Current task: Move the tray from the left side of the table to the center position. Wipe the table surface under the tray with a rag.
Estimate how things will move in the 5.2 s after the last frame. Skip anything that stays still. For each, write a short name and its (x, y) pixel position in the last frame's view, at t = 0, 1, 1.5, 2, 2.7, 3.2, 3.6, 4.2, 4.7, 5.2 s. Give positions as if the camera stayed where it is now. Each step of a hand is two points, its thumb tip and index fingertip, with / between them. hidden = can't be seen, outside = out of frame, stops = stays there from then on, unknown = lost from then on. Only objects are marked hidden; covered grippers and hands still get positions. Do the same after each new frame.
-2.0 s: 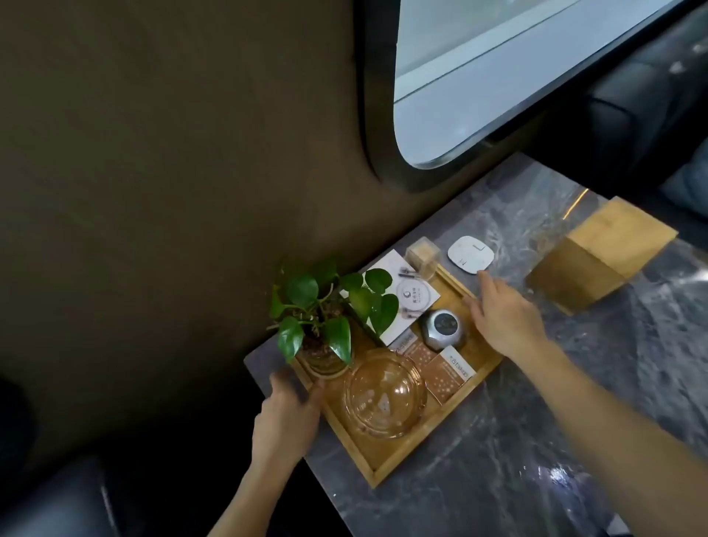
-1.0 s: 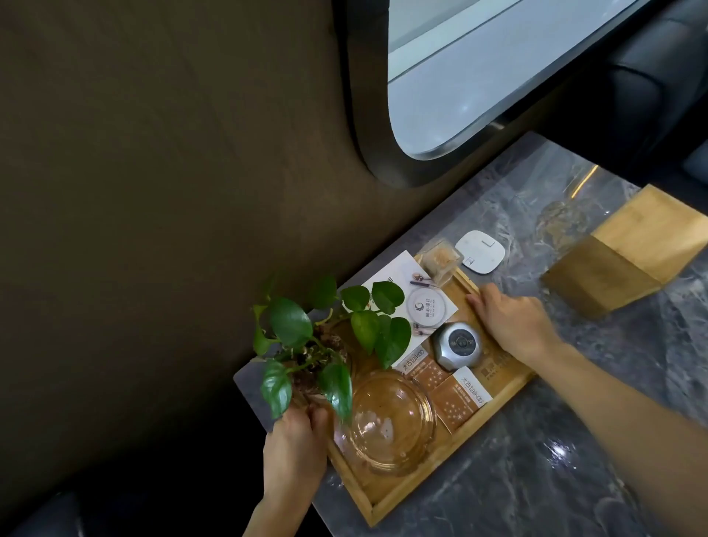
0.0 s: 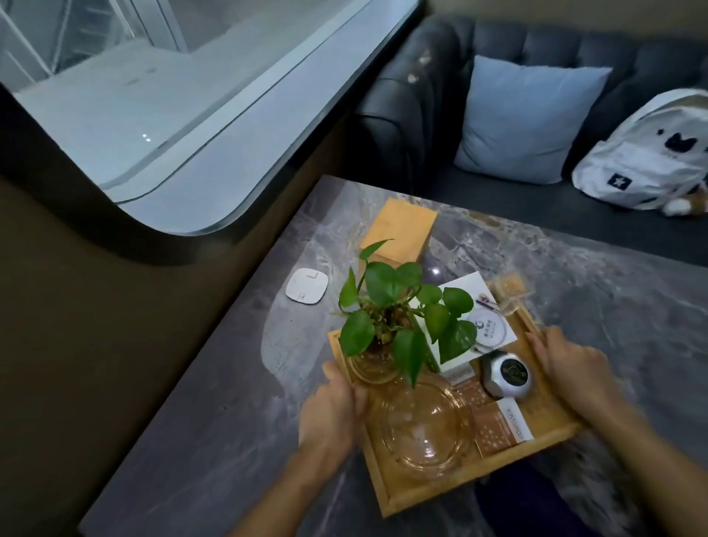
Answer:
wooden tray with plant and small items: (448, 399) (463, 357) (469, 350) stops
purple rag: (525, 507) (525, 507) (525, 507) (527, 509) (421, 467) (345, 393) (349, 371) (316, 378) outside (294, 386)
left hand: (357, 381)/(335, 366) (379, 337)/(370, 337) (395, 423)/(382, 391) (399, 496)/(372, 429) (246, 480)/(223, 456) (195, 481)/(169, 465) (175, 462)/(153, 431) (154, 459)/(148, 426) (135, 474)/(149, 436) (143, 474)/(153, 437)
right hand: (533, 344)/(550, 355) (544, 318)/(550, 324) (519, 399)/(532, 368) (498, 522)/(517, 478) (374, 471)/(393, 432) (312, 406)/(327, 348) (332, 371)/(341, 339) (292, 376)/(295, 347) outside (269, 387)/(259, 357)

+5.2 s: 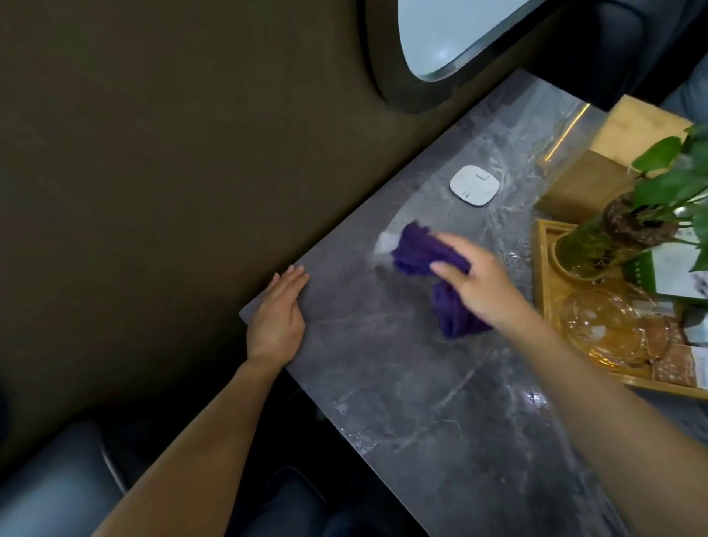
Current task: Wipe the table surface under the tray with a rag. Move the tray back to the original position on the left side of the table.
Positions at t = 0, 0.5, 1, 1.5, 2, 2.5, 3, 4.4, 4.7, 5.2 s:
wooden tray with plant and small items: (639, 312) (639, 312) (639, 312) (639, 312) (639, 312) (639, 312) (639, 321) (603, 332) (519, 335) (419, 342)
purple rag: (440, 277) (435, 276) (295, 471) (393, 421) (563, 449) (587, 478) (562, 434) stops
left hand: (292, 295)/(301, 269) (299, 290)/(305, 266) (307, 287)/(313, 268) (350, 303)/(330, 268) (508, 336)/(488, 297) (556, 312)/(525, 292) (569, 288)/(540, 267) (511, 276)/(499, 271) (430, 313)/(414, 304) (340, 388)/(323, 392)
right hand: (434, 264)/(430, 233) (436, 285)/(430, 247) (307, 474)/(277, 460) (404, 419)/(367, 383) (581, 469)/(570, 406) (600, 467)/(580, 412) outside outside (648, 269)/(654, 282) (476, 236)/(487, 235)

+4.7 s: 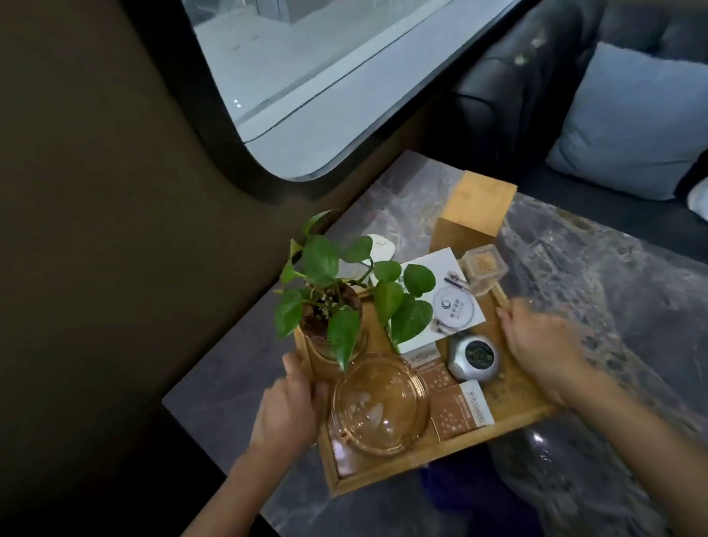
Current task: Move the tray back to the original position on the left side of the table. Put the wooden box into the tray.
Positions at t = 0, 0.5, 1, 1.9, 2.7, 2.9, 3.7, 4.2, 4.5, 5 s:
wooden tray with plant and small items: (415, 382) (327, 405) (319, 401) (304, 389) (273, 365) (275, 366) (288, 342) stops
wooden tissue box: (473, 215) (473, 215) (473, 215) (473, 215) (473, 215) (473, 215) (473, 215) (476, 220) (469, 217) (441, 258)
left hand: (320, 376)/(305, 370) (244, 463)/(228, 470) (236, 457)/(223, 458) (314, 504)/(209, 459) (272, 475)/(190, 425) (253, 465)/(206, 423) (437, 204)/(419, 189) (465, 204)/(464, 216) (440, 215)/(449, 230) (398, 271)/(416, 270)
right hand: (500, 308)/(512, 317) (364, 299)/(379, 295) (355, 308)/(370, 304) (402, 367)/(366, 313) (370, 349)/(346, 302) (374, 345)/(351, 300) (479, 204)/(485, 183) (486, 188)/(497, 206) (437, 213)/(489, 191) (390, 262)/(413, 228)

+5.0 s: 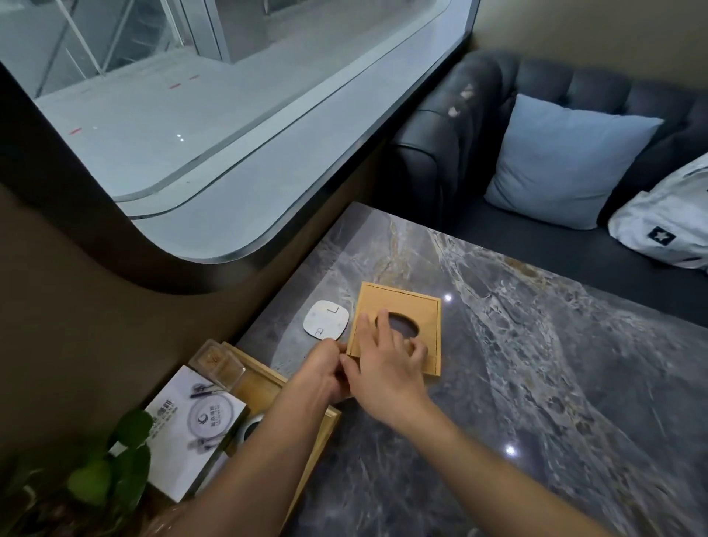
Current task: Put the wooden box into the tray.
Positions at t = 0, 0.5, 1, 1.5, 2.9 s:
wooden tissue box: (398, 330) (393, 334) (395, 339) (364, 335) (283, 319)
left hand: (354, 349)/(373, 350) (344, 338)/(357, 348) (364, 322)/(357, 312) (332, 302)/(343, 307) (306, 357)/(291, 326)
right hand: (343, 348)/(365, 304) (344, 363)/(356, 315) (429, 296)/(447, 286) (388, 301)/(401, 292) (323, 320)/(337, 299)

